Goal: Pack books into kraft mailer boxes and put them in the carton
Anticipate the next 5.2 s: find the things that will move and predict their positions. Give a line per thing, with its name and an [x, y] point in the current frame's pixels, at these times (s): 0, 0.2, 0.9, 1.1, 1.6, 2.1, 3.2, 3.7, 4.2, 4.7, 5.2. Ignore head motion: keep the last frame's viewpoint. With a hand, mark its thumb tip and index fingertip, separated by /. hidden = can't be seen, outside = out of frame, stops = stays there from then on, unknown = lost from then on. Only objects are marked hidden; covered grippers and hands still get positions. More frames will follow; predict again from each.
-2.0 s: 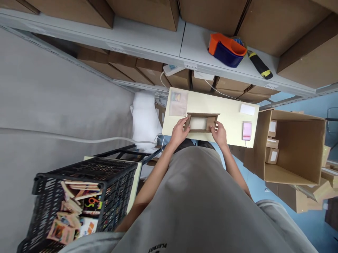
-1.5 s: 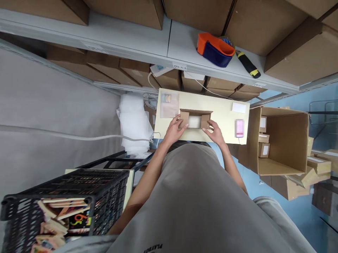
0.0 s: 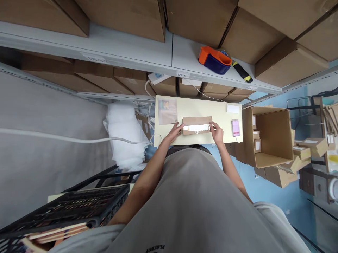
small kraft mailer box: [197, 126] [197, 126] [199, 117] [199, 115] [201, 129] [205, 120] [201, 117] stops
orange and blue tape dispenser: [215, 60] [215, 60] [215, 60] [215, 60] [215, 60] [215, 60] [211, 65] [214, 108] [213, 115] [223, 115] [224, 116]
right hand: [211, 125]/[209, 123] [212, 126]/[210, 124] [211, 119]/[210, 116] [211, 116]/[209, 113] [211, 128]/[208, 124] [216, 122]/[214, 117] [210, 76]/[209, 71] [209, 116]/[202, 115] [213, 123]/[210, 120] [224, 123]/[222, 121] [224, 122]/[221, 120]

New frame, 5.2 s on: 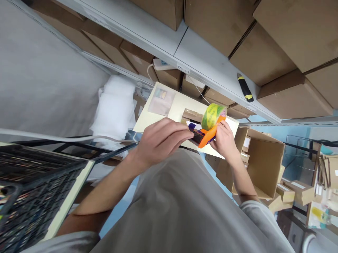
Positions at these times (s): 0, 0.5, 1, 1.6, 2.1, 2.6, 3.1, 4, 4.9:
small kraft mailer box: [191, 118] [191, 118] [191, 118] [191, 118] [192, 122] [197, 124] [202, 127] [195, 128] [193, 128]
orange and blue tape dispenser: [209, 127] [208, 133] [203, 125] [201, 124] [203, 126] [214, 130] [225, 134] [221, 121] [219, 68]
left hand: [187, 136]/[191, 133] [171, 117]/[170, 118] [173, 116]/[173, 117] [185, 119]/[183, 121] [192, 133]/[191, 110] [189, 132]/[190, 114] [193, 134]/[193, 114] [186, 133]/[191, 112] [184, 115]/[185, 107]
right hand: [206, 134]/[204, 130] [207, 140]/[213, 139] [200, 131]/[206, 130] [198, 130]/[204, 129] [199, 131]/[204, 130] [211, 135]/[215, 136] [220, 139]/[225, 139] [220, 125]/[222, 125] [219, 100]/[224, 89]

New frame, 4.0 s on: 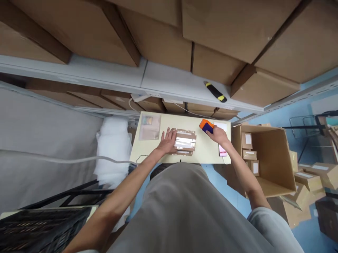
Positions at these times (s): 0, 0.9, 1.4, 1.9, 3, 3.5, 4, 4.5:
small kraft mailer box: [184, 142] [181, 143] [182, 141] [183, 142] [180, 137] [181, 141] [180, 140] [177, 137]
orange and blue tape dispenser: [208, 127] [182, 82] stops
left hand: [179, 149]/[178, 128] [170, 133]/[170, 125] [182, 142]/[172, 137] [170, 139]/[171, 138] unknown
right hand: [207, 131]/[211, 130] [195, 109]/[197, 98] [187, 141]/[197, 138] [196, 140]/[196, 139] [198, 134]/[195, 138] [191, 142]/[195, 141] [196, 143]/[198, 140] [200, 141]/[199, 141]

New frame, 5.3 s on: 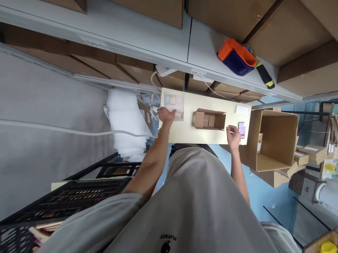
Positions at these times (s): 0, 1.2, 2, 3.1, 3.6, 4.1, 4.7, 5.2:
small kraft mailer box: [210, 120] [216, 122] [205, 122] [208, 122] [207, 122] [207, 127] stops
book in translucent white sleeve: [174, 106] [222, 109] hidden [207, 122] [207, 123] [207, 126] [204, 126] hidden
left hand: [175, 111]/[163, 109] [217, 117]/[214, 113] unknown
right hand: [228, 127]/[227, 127] [223, 124]/[221, 121] [216, 121]/[216, 122] [222, 123]/[221, 123] [221, 122]/[219, 121] [222, 125]/[220, 126] [211, 133]/[210, 128] [216, 127]/[213, 124]

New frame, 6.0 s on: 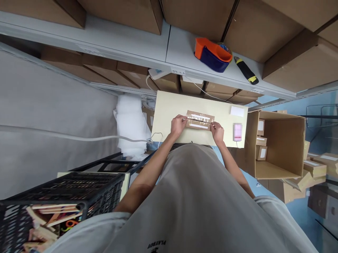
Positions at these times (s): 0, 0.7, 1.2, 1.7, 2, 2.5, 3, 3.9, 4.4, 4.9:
small kraft mailer box: [200, 121] [199, 121] [199, 122] [192, 119] stops
orange and blue tape dispenser: [213, 55] [213, 55] [213, 55] [211, 54] [210, 51] [196, 95] [199, 112] [206, 120] [205, 124] [197, 137]
left hand: [186, 119]/[187, 119] [186, 121]/[192, 119] [188, 122]/[191, 121] [199, 75]/[201, 76] [198, 83]/[201, 83] [191, 112]/[190, 110] [180, 121]/[175, 107] [182, 139]/[184, 135] [179, 140]/[180, 137] [178, 135]/[181, 137]
right hand: [211, 125]/[209, 123] [208, 126]/[209, 125] [208, 126]/[207, 126] [212, 68]/[217, 58] [213, 63]/[216, 55] [190, 109]/[191, 100] [195, 123]/[197, 116] [205, 128]/[203, 128] [204, 131]/[200, 129] [199, 146]/[201, 139]

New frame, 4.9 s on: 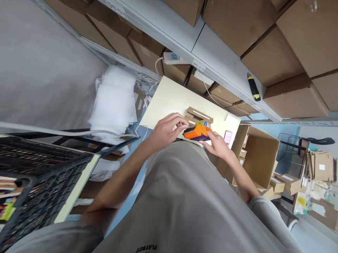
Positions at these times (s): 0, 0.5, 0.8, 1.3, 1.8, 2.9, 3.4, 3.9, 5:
orange and blue tape dispenser: [198, 133] [206, 127] [205, 122] [203, 124] [203, 123] [216, 129] [216, 131] hidden [219, 66]
left hand: [187, 125]/[187, 128] [180, 110]/[178, 111] [179, 108]/[176, 109] [180, 112]/[178, 113] [184, 118]/[180, 111] [186, 126]/[191, 108] [187, 127]/[191, 108] [188, 127]/[192, 108] [212, 98]/[213, 84]
right hand: [198, 142]/[200, 136] [204, 133]/[207, 132] [203, 126]/[206, 126] [202, 125]/[203, 125] [202, 125]/[203, 125] [220, 133]/[221, 134] [219, 136]/[221, 136] unknown

